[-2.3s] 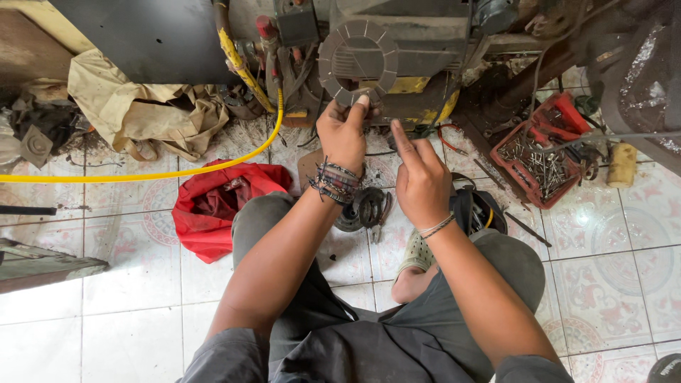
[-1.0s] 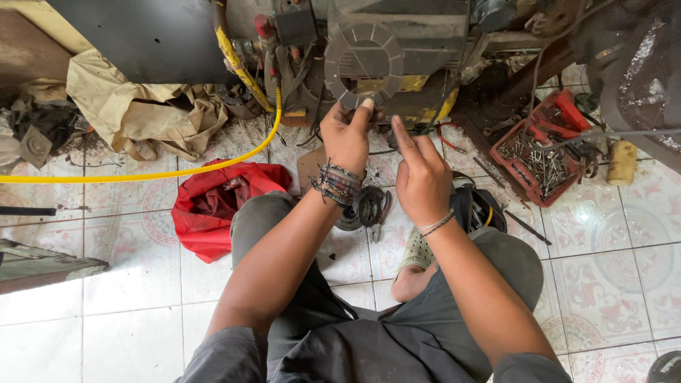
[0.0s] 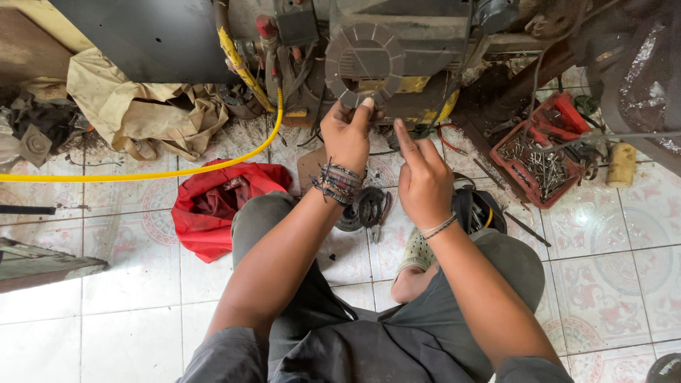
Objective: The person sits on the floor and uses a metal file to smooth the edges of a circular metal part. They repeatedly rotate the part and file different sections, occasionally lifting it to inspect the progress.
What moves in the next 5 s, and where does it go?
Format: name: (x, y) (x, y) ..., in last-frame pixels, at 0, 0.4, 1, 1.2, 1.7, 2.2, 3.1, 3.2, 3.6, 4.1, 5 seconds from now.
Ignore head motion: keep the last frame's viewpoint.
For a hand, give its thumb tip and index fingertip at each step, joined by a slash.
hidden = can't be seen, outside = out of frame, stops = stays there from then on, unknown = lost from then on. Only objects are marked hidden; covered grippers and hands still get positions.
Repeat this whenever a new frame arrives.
grooved metal clutch ring: (364, 65) (382, 78) (374, 71) (354, 60) (358, 63) (374, 71) (360, 64) (368, 69) (359, 64) (357, 61) (354, 49)
thin metal file blade with orange tip: (380, 96) (383, 86) (380, 87) (376, 96) (378, 94) (382, 92) (379, 95) (379, 91) (379, 95) (378, 96) (401, 87)
left hand: (369, 101)/(373, 100) (382, 111)/(384, 110) (375, 106)/(378, 105) (360, 94)/(363, 93) (364, 96)/(366, 96) (376, 106)/(379, 104) (366, 100)/(370, 100) (372, 105)/(377, 106) (366, 100)/(370, 100) (364, 97)/(367, 97) (350, 83)/(352, 77)
right hand: (417, 156)/(397, 121) (415, 149)/(399, 115) (414, 150)/(396, 115) (415, 157)/(393, 124) (415, 156)/(394, 123) (416, 153)/(396, 118) (415, 155)/(395, 121) (414, 152)/(395, 119) (416, 156)/(396, 124) (416, 156)/(396, 125) (440, 149)/(422, 117)

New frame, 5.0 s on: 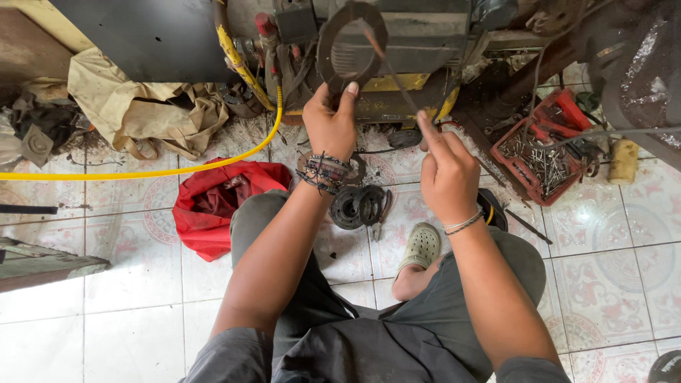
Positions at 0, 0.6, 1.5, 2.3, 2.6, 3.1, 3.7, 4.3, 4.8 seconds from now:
grooved metal clutch ring: (352, 47) (341, 44) (389, 71) (407, 73) (401, 71) (397, 68) (400, 73) (418, 83) (417, 80)
thin metal file blade with orange tip: (400, 85) (390, 89) (423, 80) (416, 85) (413, 83) (407, 85) (407, 87) (418, 83) (416, 82)
left hand: (348, 81)/(351, 76) (343, 81)/(342, 76) (389, 109)/(389, 106) (405, 107)/(408, 104) (398, 108)/(398, 106) (396, 106)/(397, 104) (400, 105)/(401, 103) (412, 118)/(414, 114) (409, 115)/(412, 112)
right hand: (439, 146)/(420, 115) (438, 150)/(417, 119) (436, 130)/(415, 138) (438, 127)/(419, 151) (436, 129)/(418, 152) (433, 131)/(417, 155) (431, 132)/(416, 154) (437, 125)/(421, 148) (437, 126)/(423, 149)

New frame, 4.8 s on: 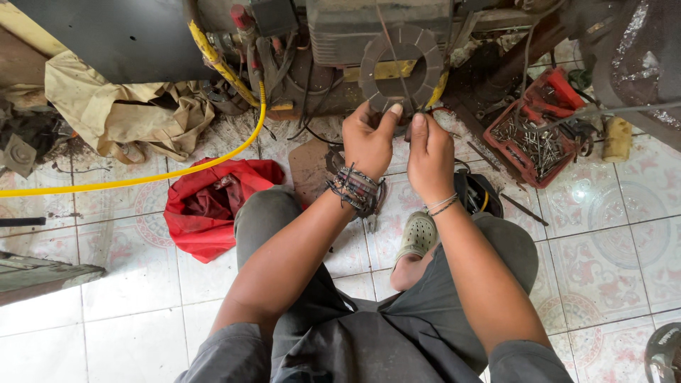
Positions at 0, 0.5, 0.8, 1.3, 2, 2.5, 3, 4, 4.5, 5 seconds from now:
grooved metal clutch ring: (401, 68) (396, 69) (403, 73) (395, 68) (399, 74) (399, 72) (378, 57) (353, 44) (345, 38) (325, 41)
thin metal file blade with orange tip: (400, 70) (396, 73) (399, 70) (396, 78) (397, 72) (396, 72) (387, 75) (400, 75) (388, 92) (371, 85)
left hand: (395, 105)/(398, 101) (392, 104)/(395, 100) (397, 108)/(400, 105) (392, 103)/(394, 99) (394, 108)/(397, 105) (390, 107)/(392, 103) (379, 95)/(381, 93) (357, 84)/(360, 85) (343, 79)/(346, 79) (333, 74)/(337, 78)
right hand: (423, 115)/(411, 140) (420, 117)/(408, 143) (424, 114)/(413, 139) (417, 117)/(409, 142) (420, 115)/(409, 137) (418, 117)/(406, 137) (414, 123)/(403, 145) (421, 124)/(406, 125) (418, 135)/(416, 129) (408, 158)/(392, 113)

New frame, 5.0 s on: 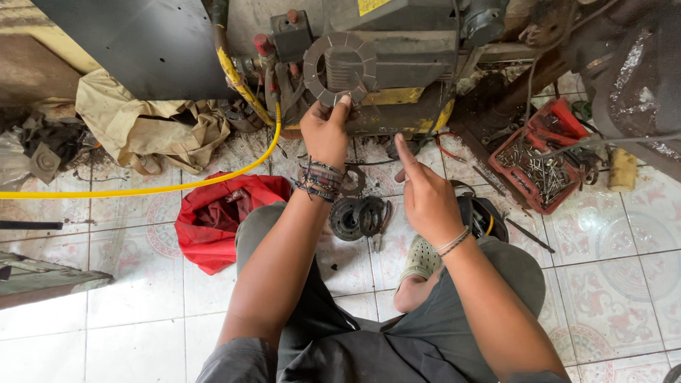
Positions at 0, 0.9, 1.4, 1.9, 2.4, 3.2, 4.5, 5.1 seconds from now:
grooved metal clutch ring: (339, 69) (399, 147) (395, 149) (371, 154) (397, 96) (373, 70) (387, 86) (385, 83)
thin metal file blade with orange tip: (381, 110) (445, 137) (443, 126) (418, 128) (436, 93) (401, 108) stops
left hand: (345, 99)/(350, 102) (394, 168)/(396, 170) (394, 168)/(392, 172) (371, 174)/(369, 176) (392, 123)/(395, 122) (376, 103)/(378, 103) (384, 117)/(387, 122) (385, 109)/(386, 112)
right hand: (413, 178)/(399, 136) (441, 173)/(448, 147) (439, 167)/(445, 142) (417, 162)/(419, 142) (443, 137)/(427, 126) (428, 176)/(416, 138) stops

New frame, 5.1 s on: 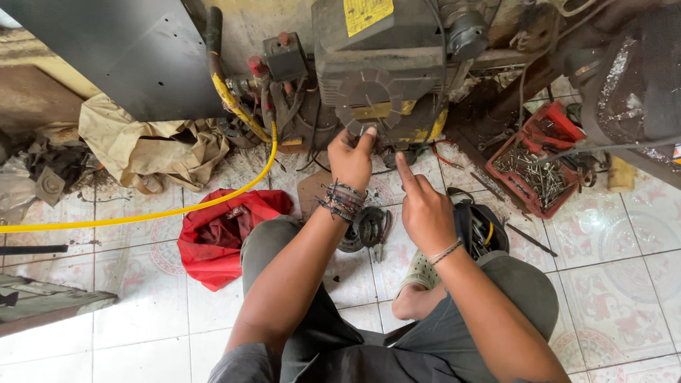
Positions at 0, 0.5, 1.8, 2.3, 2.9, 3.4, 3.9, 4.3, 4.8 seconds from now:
grooved metal clutch ring: (369, 103) (380, 108) (371, 107) (361, 100) (367, 103) (356, 100) (370, 103) (356, 97) (365, 106)
left hand: (370, 128)/(372, 130) (380, 134)/(383, 137) (369, 136)/(373, 139) (364, 127)/(369, 136) (365, 132)/(369, 134) (361, 129)/(364, 132) (365, 133)/(370, 139) (355, 130)/(359, 132) (365, 135)/(369, 137)

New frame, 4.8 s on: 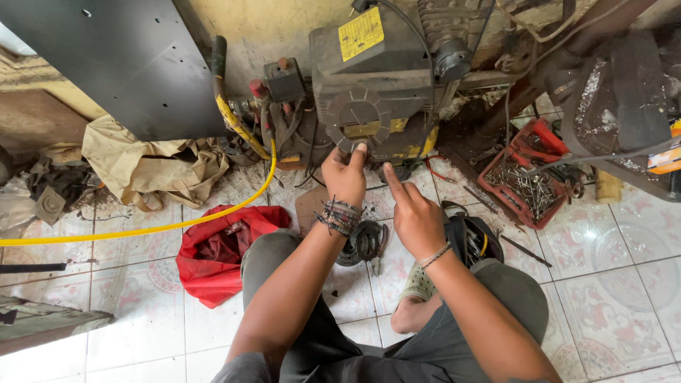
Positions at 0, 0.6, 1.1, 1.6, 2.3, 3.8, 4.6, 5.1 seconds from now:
grooved metal clutch ring: (358, 120) (360, 119) (343, 111) (353, 118) (343, 112) (365, 123) (340, 105) (366, 108)
thin metal file blade with orange tip: (370, 139) (371, 138) (369, 143) (370, 139) (367, 141) (374, 136) (426, 147) (414, 149)
left hand: (358, 147)/(362, 149) (359, 149)/(362, 152) (342, 142)/(346, 145) (358, 143)/(359, 145) (349, 140)/(351, 142) (364, 150)/(367, 154) (346, 131)/(350, 131) (358, 136)/(359, 131)
right hand: (404, 197)/(385, 166) (404, 195)/(385, 163) (403, 201)/(384, 169) (403, 197)/(384, 163) (401, 201)/(383, 167) (403, 196)/(386, 160) (423, 187)/(432, 159) (430, 177)/(421, 162)

